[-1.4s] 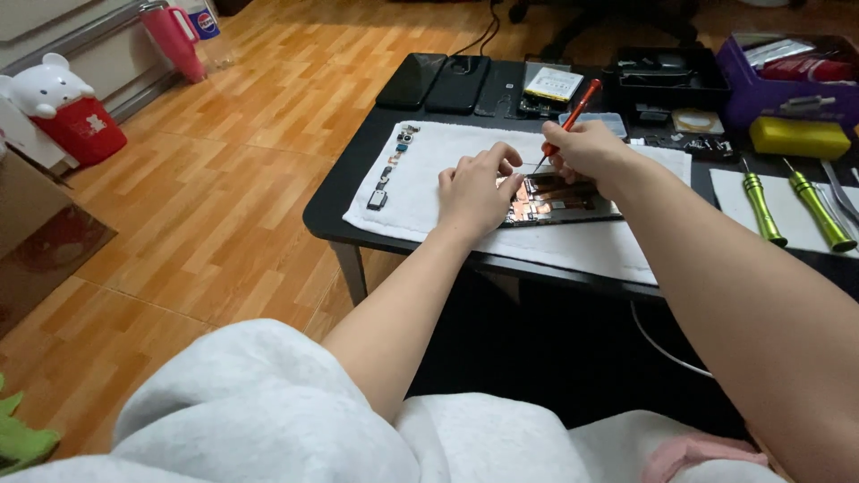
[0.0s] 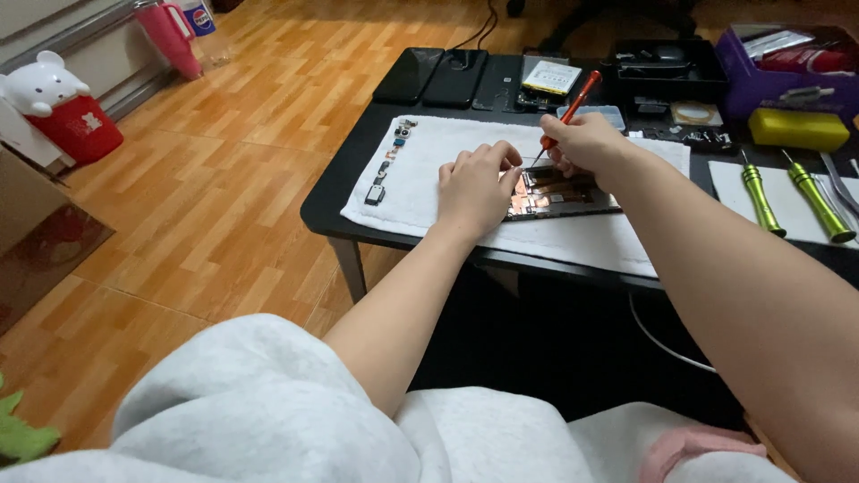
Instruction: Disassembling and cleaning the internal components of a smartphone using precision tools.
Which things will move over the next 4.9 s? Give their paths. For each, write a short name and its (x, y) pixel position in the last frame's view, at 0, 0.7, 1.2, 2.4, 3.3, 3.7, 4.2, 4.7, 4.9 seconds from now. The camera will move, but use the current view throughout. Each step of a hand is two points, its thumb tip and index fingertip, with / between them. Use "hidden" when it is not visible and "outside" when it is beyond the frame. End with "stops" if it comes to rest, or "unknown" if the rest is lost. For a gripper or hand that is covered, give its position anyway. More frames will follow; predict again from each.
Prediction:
red precision screwdriver: (568, 115) (568, 115) (642, 84) (689, 126) (689, 131) (693, 133) (688, 133) stops
left hand: (518, 170)/(518, 167) (517, 170)/(518, 161) (517, 167)/(522, 172) (636, 210)/(604, 164) (633, 209)/(597, 173) (634, 209)/(596, 176) (636, 208)/(612, 163) (635, 206)/(617, 169) (635, 205)/(617, 170)
right hand: (547, 117)/(548, 143) (546, 118)/(548, 142) (613, 83)/(602, 113) (646, 127)/(647, 142) (645, 132)/(646, 143) stops

